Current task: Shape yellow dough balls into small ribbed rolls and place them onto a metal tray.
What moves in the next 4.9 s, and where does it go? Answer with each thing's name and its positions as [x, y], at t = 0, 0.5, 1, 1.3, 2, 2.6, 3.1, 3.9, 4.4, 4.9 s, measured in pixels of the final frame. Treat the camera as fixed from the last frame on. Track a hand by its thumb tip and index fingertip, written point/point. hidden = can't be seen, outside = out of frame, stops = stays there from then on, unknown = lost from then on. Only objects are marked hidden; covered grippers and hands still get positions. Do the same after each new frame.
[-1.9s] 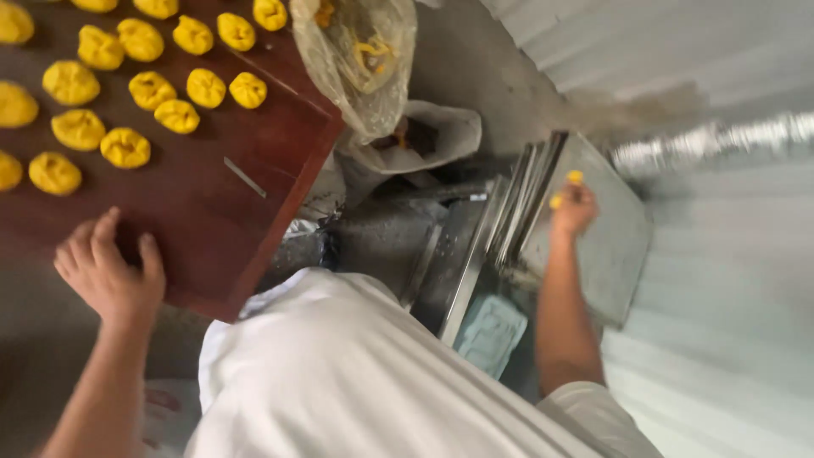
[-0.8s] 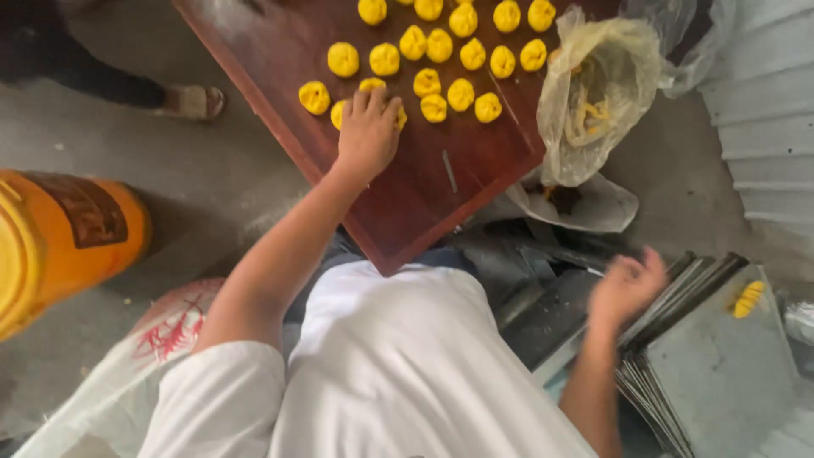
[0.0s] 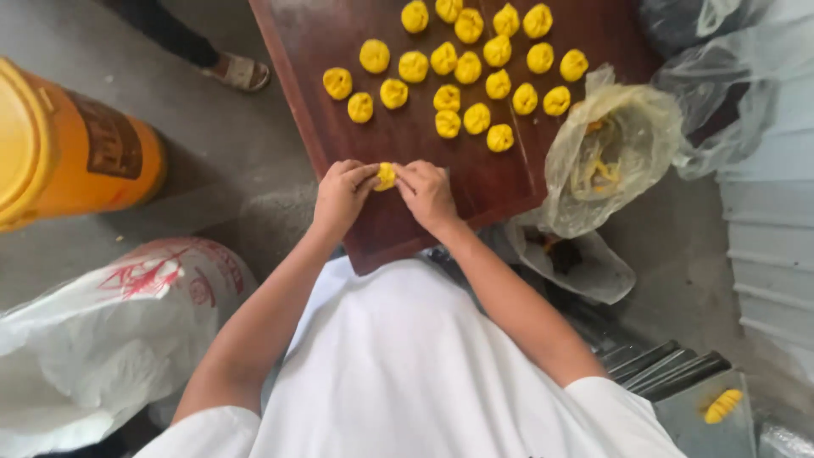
yellow dough piece: [384, 177] [411, 202] [413, 181] hidden hidden [420, 198] [417, 185] [414, 188] [399, 190] [418, 192]
thin metal blade: [475, 177] [475, 177] [475, 177] [475, 177] [475, 177] [475, 177] [475, 177] [488, 172] [459, 178] [432, 205]
left hand: [374, 181]/[375, 168] [401, 233]/[403, 204] [420, 189]/[422, 158] [426, 221]/[428, 178] [343, 188]/[322, 163] [411, 215]/[414, 177] [426, 236]/[426, 189] [393, 232]/[402, 194] [408, 237]/[416, 194] [398, 227]/[408, 193]
right hand: [397, 181]/[395, 165] [427, 218]/[423, 199] [461, 207]/[463, 183] [477, 212]/[486, 181] [379, 157]/[394, 118] [417, 235]/[420, 191] [479, 180]/[488, 182] [489, 180]/[492, 185] [467, 189]/[469, 176] [431, 224]/[430, 201]

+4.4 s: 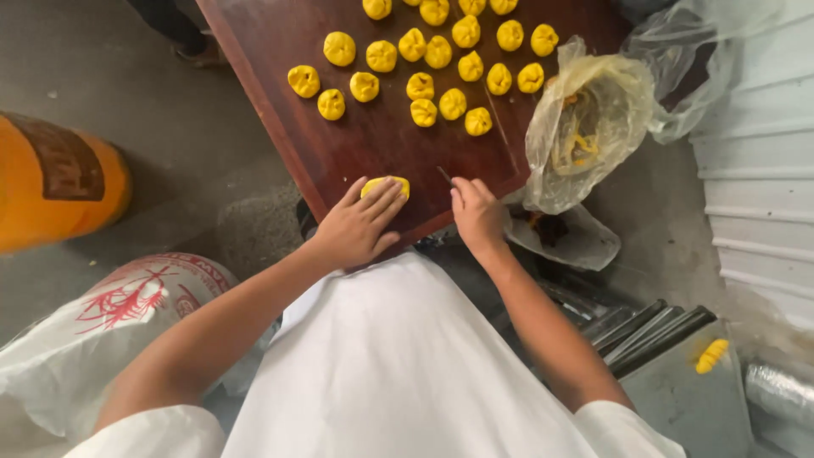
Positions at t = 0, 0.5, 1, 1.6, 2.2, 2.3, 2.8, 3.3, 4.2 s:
yellow dough piece: [385, 192] [404, 193] [408, 194] [404, 197] [401, 197] [403, 198] [403, 190] [403, 198] [404, 210]
thin metal blade: [446, 177] [420, 207] [410, 195] [402, 198] [435, 165] [440, 160] [476, 140] stops
left hand: [398, 238]/[403, 194] [387, 227]/[396, 192] [385, 226]/[394, 196] [377, 219]/[385, 195] [383, 198]/[382, 173] [394, 200]/[391, 183] [384, 211]/[399, 198] [395, 194]/[392, 189] [398, 222]/[398, 215]
right hand: [455, 185]/[457, 171] [421, 223]/[418, 200] [414, 224]/[412, 202] [405, 219]/[401, 198] [432, 220]/[422, 208] [435, 196]/[438, 170] [421, 194]/[418, 191] [408, 195]/[412, 188] [411, 216]/[411, 207]

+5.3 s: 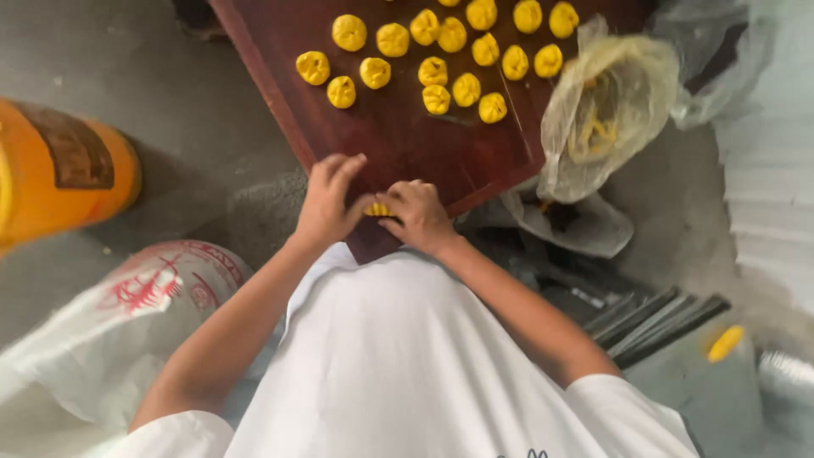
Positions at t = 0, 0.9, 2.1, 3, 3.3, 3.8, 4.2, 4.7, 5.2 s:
yellow dough piece: [379, 209] [704, 311] [687, 331] stops
yellow dough piece: [341, 92] [341, 92] [346, 132] [374, 193] [397, 183] [396, 188] [395, 192] [390, 184] [388, 177]
left hand: [371, 198]/[361, 159] [341, 189]/[344, 169] [348, 153]/[336, 126] [385, 207]/[382, 174] [403, 194]/[374, 153] [298, 210]/[265, 196] [389, 233]/[393, 193] [381, 224]/[379, 186] [415, 219]/[404, 170]
right hand: [380, 222]/[380, 187] [666, 302]/[672, 302] [736, 338]/[745, 341] [447, 142]/[445, 127] [428, 142]/[432, 115] [354, 150]/[366, 107] [408, 204]/[403, 160] [444, 154]/[444, 135] [441, 133]/[447, 126]

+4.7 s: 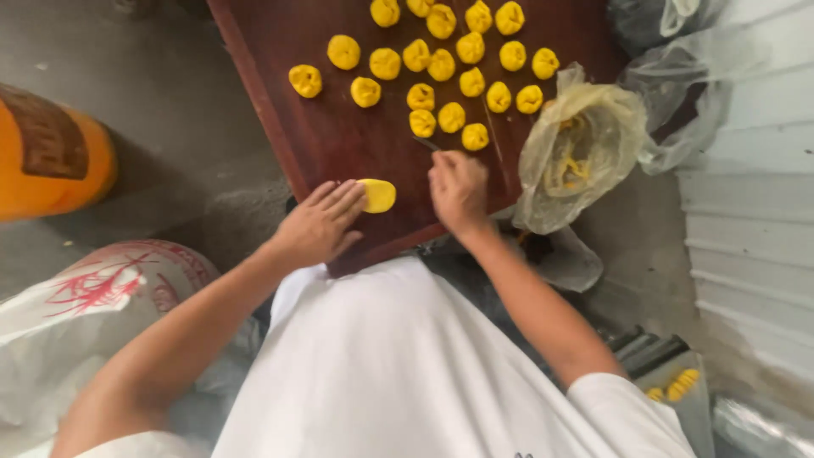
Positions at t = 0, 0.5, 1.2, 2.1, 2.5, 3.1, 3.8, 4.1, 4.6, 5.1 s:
yellow dough piece: [374, 196] [373, 189] [380, 189] [380, 191] [385, 192] [389, 189] [393, 189] [396, 185] [394, 178] [395, 202]
thin metal blade: [427, 144] [428, 143] [397, 191] [386, 196] [416, 178] [459, 153] stops
left hand: [359, 236]/[362, 196] [394, 235]/[391, 184] [354, 236]/[368, 194] [352, 226]/[362, 189] [353, 217]/[360, 180] [378, 187]/[383, 176] [384, 183]/[384, 179] [387, 200]/[392, 165] [384, 178]/[388, 155] [384, 219]/[386, 187]
right hand: [433, 174]/[435, 156] [433, 153]/[440, 147] [393, 209]/[394, 188] [378, 217]/[382, 195] [375, 224]/[375, 203] [405, 188]/[407, 175] [402, 180]/[403, 173] [395, 203]/[399, 167] [395, 178]/[397, 160] [397, 218]/[397, 192]

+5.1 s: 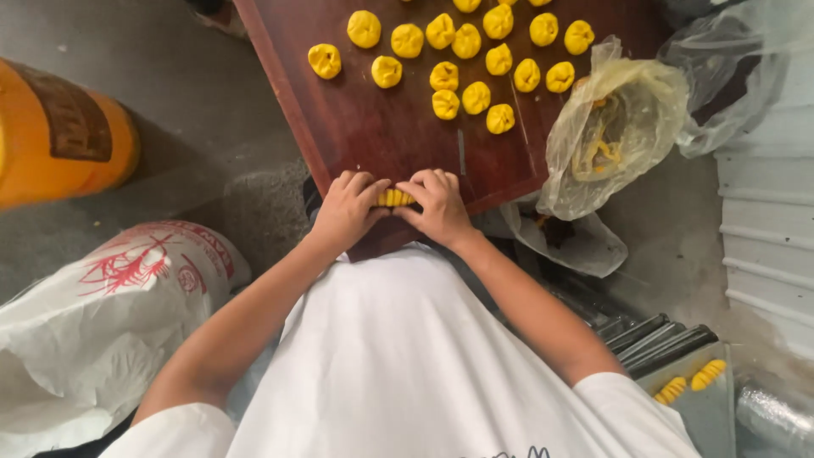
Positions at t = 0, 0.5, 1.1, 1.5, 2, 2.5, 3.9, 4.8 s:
yellow dough piece: [396, 197] [398, 196] [465, 216] [664, 368] [659, 399] [636, 416] stops
yellow dough piece: [387, 71] [387, 71] [387, 71] [387, 71] [387, 71] [426, 117] [417, 202] [410, 218]
left hand: [385, 213]/[388, 181] [386, 202]/[388, 168] [388, 176]/[388, 147] [374, 181]/[378, 152] [424, 198]/[430, 172] [431, 133]/[434, 127] [419, 217]/[423, 180] [370, 199]/[359, 169]
right hand: [398, 212]/[399, 186] [398, 204]/[402, 174] [463, 240]/[479, 220] [662, 372]/[667, 375] [644, 400]/[660, 399] [607, 318]/[619, 310] [427, 217]/[429, 199] [373, 162]/[387, 125]

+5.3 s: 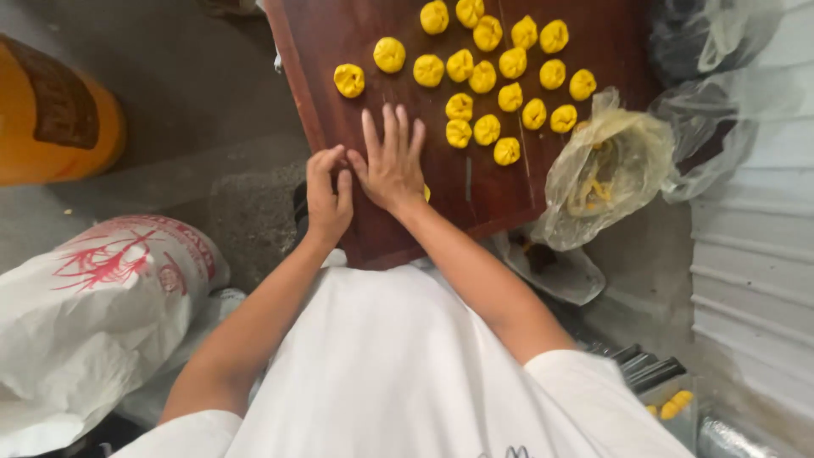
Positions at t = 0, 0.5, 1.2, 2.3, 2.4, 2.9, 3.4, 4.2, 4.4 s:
yellow dough piece: [420, 195] [416, 192] [421, 182] [414, 188] [417, 186] [417, 184] [416, 189] [428, 177] [426, 185]
thin metal blade: [468, 179] [468, 179] [456, 162] [422, 206] [428, 201] [416, 199] [411, 191] hidden hidden
left hand: [344, 172]/[339, 150] [390, 197]/[395, 158] [424, 231]/[429, 182] [395, 218]/[410, 178] [393, 218]/[408, 180] [389, 212]/[402, 178] [379, 190]/[390, 162] [406, 182]/[423, 171] [403, 207]/[419, 195]
right hand: [358, 141]/[372, 104] [420, 231]/[426, 185] [458, 177]/[467, 177] [419, 230]/[424, 207] [420, 224]/[425, 200] [413, 222]/[417, 198] [406, 220]/[408, 195] [441, 189]/[439, 179] [448, 203]/[439, 193]

